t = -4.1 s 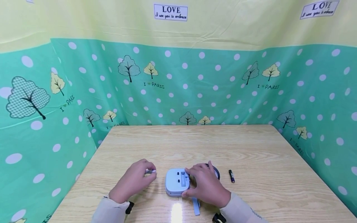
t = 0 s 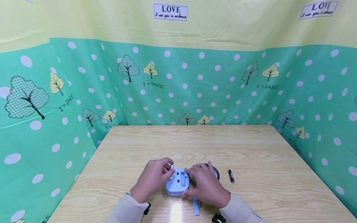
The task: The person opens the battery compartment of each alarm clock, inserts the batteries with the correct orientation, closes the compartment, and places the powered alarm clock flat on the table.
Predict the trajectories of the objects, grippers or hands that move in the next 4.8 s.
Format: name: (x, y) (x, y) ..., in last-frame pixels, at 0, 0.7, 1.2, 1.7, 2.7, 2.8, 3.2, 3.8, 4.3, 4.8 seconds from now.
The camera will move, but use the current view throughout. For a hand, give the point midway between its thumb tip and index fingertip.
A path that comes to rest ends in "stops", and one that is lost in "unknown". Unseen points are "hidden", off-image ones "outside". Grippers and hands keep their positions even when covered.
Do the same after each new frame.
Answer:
white battery: (172, 167) (175, 166) (178, 166) (180, 167) (183, 170) (182, 170) (183, 171) stops
left hand: (173, 170) (176, 169) (179, 168) (181, 169) (184, 171) (184, 171) (184, 172) stops

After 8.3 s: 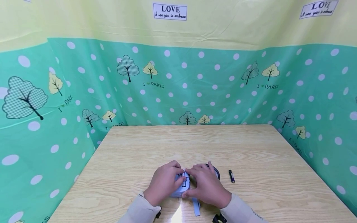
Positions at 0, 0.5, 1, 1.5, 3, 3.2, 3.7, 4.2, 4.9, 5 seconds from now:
left hand: (184, 176) (184, 177) (184, 177) (183, 177) (183, 177) (183, 177) (185, 183) (184, 182) (180, 182) (180, 183)

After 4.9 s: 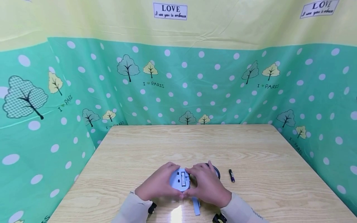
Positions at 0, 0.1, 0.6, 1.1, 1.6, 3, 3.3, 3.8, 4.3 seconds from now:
right hand: (181, 183) (181, 183) (181, 184) (182, 184) (182, 184) (182, 186) (188, 190) (196, 201) (197, 207)

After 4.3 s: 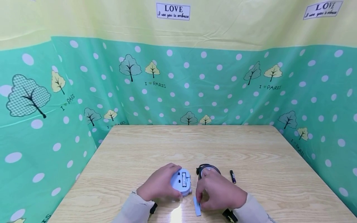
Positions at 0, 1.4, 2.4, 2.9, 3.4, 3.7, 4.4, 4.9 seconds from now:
light blue battery cover: (197, 207) (197, 206) (194, 197) (193, 191) (189, 185) (187, 181) (185, 178) (184, 177)
right hand: (198, 207) (199, 209) (195, 202) (194, 196) (190, 190) (188, 186) (185, 182) (185, 181)

